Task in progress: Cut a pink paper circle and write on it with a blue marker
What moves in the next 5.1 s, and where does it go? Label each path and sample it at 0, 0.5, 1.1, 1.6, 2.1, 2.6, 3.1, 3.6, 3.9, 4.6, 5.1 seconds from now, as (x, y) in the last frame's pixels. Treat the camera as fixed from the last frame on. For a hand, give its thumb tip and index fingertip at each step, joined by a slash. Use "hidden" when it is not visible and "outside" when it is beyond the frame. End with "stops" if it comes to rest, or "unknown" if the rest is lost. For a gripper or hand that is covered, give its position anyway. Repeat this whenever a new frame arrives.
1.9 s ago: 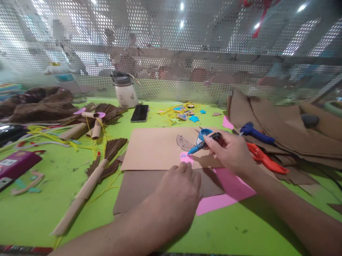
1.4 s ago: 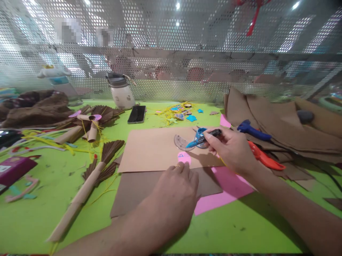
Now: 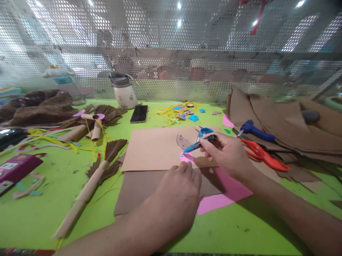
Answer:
blue and black marker: (200, 144) (197, 147) (200, 145) (198, 146) (207, 140) (217, 136) (207, 143) (203, 145) stops
right hand: (200, 140)/(203, 148) (197, 142)/(199, 148) (200, 140)/(203, 149) (199, 141)/(203, 150) (206, 134)/(208, 142) (217, 123)/(220, 134) (205, 135)/(209, 146) (201, 138)/(204, 146) stops

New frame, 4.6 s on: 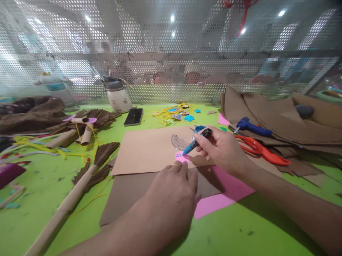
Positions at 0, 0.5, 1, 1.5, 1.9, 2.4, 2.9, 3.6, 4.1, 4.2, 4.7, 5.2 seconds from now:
blue and black marker: (197, 142) (197, 142) (198, 142) (200, 142) (201, 142) (198, 142) (197, 143) (196, 143) (197, 144) (197, 144) (201, 142) (205, 138)
right hand: (194, 135)/(199, 144) (194, 135)/(199, 144) (196, 134)/(200, 144) (197, 134)/(201, 143) (198, 134)/(204, 144) (195, 135)/(199, 144) (195, 138)/(200, 146) (194, 139)/(200, 147) (194, 140)/(200, 148) (194, 139)/(200, 148) (198, 134)/(202, 144) (202, 130)/(208, 142)

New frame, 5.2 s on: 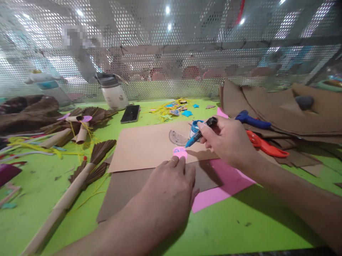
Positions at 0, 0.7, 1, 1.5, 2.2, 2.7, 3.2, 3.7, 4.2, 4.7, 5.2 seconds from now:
blue and black marker: (201, 132) (197, 136) (199, 135) (196, 136) (202, 129) (207, 119) (202, 132) (192, 138) (202, 134) (201, 139) (200, 143)
left hand: (196, 186)/(192, 178) (197, 187)/(191, 175) (197, 187)/(192, 177) (197, 187)/(192, 175) (197, 188)/(191, 180) (193, 183)/(188, 179) (189, 185)/(186, 182) (192, 191)/(191, 171) (192, 195)/(187, 174) (191, 200)/(188, 174) (188, 200)/(189, 178)
right hand: (198, 124)/(204, 137) (194, 129)/(198, 138) (195, 126)/(201, 138) (193, 129)/(198, 139) (201, 118)/(207, 132) (207, 111)/(207, 116) (198, 119)/(203, 129) (187, 129)/(192, 134) (200, 128)/(203, 131) (200, 138)/(200, 138) (198, 140)/(197, 142)

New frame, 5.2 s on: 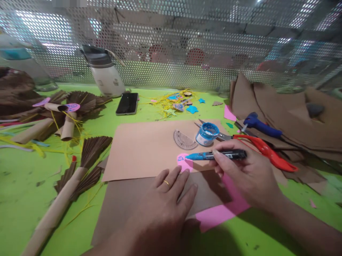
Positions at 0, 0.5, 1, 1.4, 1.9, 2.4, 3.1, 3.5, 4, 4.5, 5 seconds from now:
right hand: (214, 153)/(212, 154) (212, 156)/(210, 157) (211, 158)/(209, 158) (212, 154)/(211, 154) (209, 157)/(208, 157) (209, 158)/(209, 158) (208, 159)/(208, 159) (208, 159)/(207, 159) (208, 159)/(208, 160) (211, 156)/(211, 156) (210, 158)/(209, 160)

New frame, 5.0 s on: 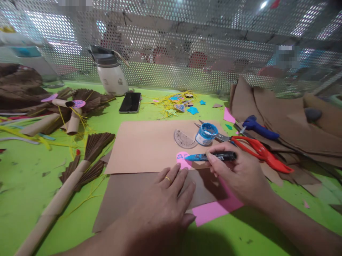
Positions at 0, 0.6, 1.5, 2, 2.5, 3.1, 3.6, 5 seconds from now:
blue and black marker: (209, 157) (211, 156) (209, 158) (208, 160) (211, 157) (208, 158) (212, 157) (220, 126)
right hand: (207, 155)/(207, 158) (209, 154)/(209, 155) (209, 157)/(208, 158) (207, 159)/(206, 161) (209, 155)/(209, 158) (206, 156)/(207, 159) (209, 155)/(210, 158) (210, 125)/(216, 129)

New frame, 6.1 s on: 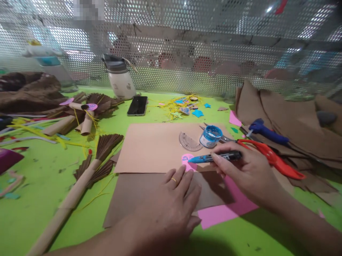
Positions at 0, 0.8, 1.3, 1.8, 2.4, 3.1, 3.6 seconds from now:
right hand: (212, 157)/(210, 156) (210, 156)/(210, 157) (212, 155)/(210, 156) (211, 157)/(210, 159) (212, 155)/(211, 156) (215, 150)/(215, 153) (212, 154)/(212, 157)

